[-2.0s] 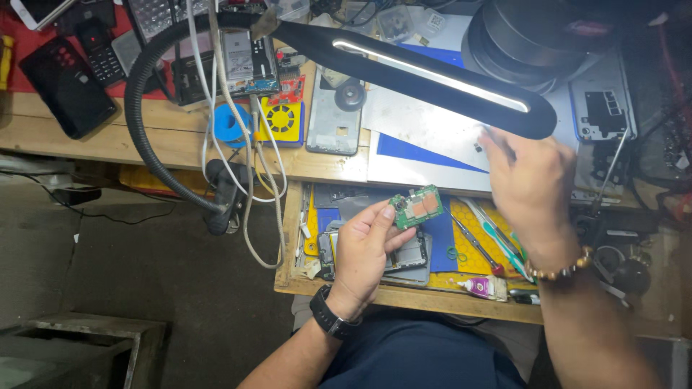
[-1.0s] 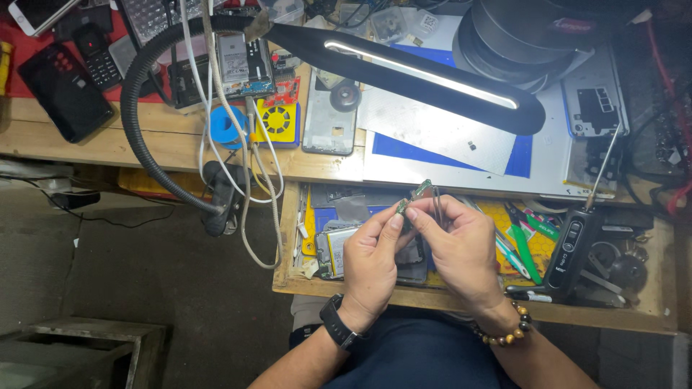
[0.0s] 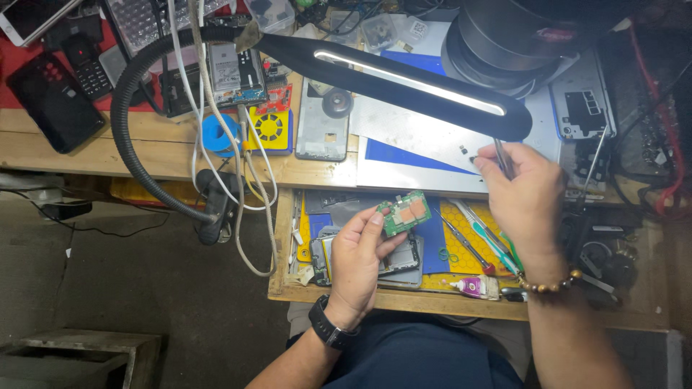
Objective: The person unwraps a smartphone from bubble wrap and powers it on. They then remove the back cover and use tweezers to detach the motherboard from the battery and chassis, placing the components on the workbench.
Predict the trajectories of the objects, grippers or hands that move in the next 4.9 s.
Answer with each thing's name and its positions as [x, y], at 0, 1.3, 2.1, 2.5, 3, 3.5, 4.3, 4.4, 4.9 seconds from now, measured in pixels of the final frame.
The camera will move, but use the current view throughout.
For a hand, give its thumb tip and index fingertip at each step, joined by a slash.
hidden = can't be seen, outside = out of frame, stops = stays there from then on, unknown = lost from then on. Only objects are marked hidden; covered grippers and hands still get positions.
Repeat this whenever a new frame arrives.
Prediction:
green circuit board: [404, 213] [415, 212] [407, 220] [400, 236] [389, 243] [388, 250] stops
metal tweezers: [503, 158] [455, 200] [429, 231] [423, 248] [468, 226] [464, 238] [431, 282] [430, 283] [456, 176]
small clear hinged plastic case: [413, 29] [413, 29] [413, 29] [413, 29] [413, 29] [413, 29] [408, 99] [408, 108] [405, 154]
left hand: [378, 215]/[392, 207] [403, 229]/[409, 212] [393, 222]/[402, 210] [393, 225]/[401, 222] [371, 224]/[373, 214] [372, 230]/[367, 222] [431, 52]/[419, 67] [429, 38]/[426, 56] [410, 172]/[405, 131]
right hand: [480, 161]/[486, 153] [420, 214]/[421, 206] [417, 222]/[417, 206] [412, 244]/[420, 229] [443, 224]/[447, 220] [443, 232]/[444, 219] [430, 270]/[428, 251] [428, 270]/[428, 251] [449, 175]/[448, 161]

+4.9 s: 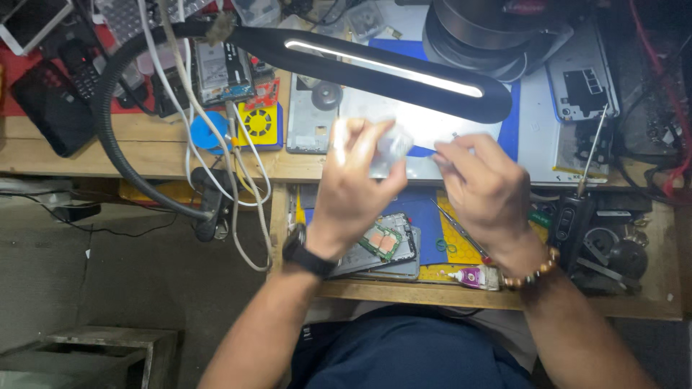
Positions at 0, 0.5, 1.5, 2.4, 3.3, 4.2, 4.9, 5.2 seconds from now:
metal tweezers: [450, 164] [452, 149] [441, 216] [482, 188] [415, 213] [437, 206] [487, 148] [486, 147]
small clear hinged plastic case: [394, 144] [377, 204] [411, 225] [406, 212] [396, 205] [406, 211] [415, 207] [415, 206]
tiny black camera module: [457, 137] [457, 137] [457, 137] [457, 137] [457, 137] [408, 213] stops
small camera module with connector: hidden [436, 139] [436, 138] [436, 138] hidden [402, 217] stops
left hand: [401, 162]/[392, 121] [394, 220]/[371, 189] [394, 228]/[401, 220] [384, 221]/[389, 201] [386, 218]/[390, 194] [392, 220]/[397, 197] stops
right hand: [442, 164]/[441, 149] [442, 146]/[444, 129] [420, 224]/[407, 209] [448, 192]/[447, 178] [404, 217]/[402, 200] [418, 207]/[419, 199] [472, 150]/[473, 129] [471, 149]/[477, 139]

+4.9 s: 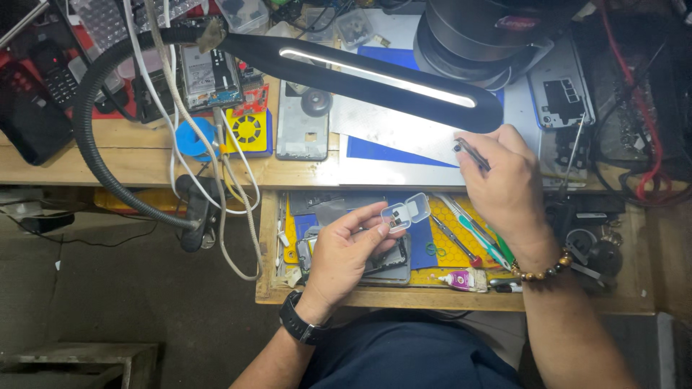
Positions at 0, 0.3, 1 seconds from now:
metal tweezers: [474, 155] [472, 153] [480, 204]
right hand: [459, 156]/[460, 136] [458, 155]/[464, 145] [449, 202]/[452, 185]

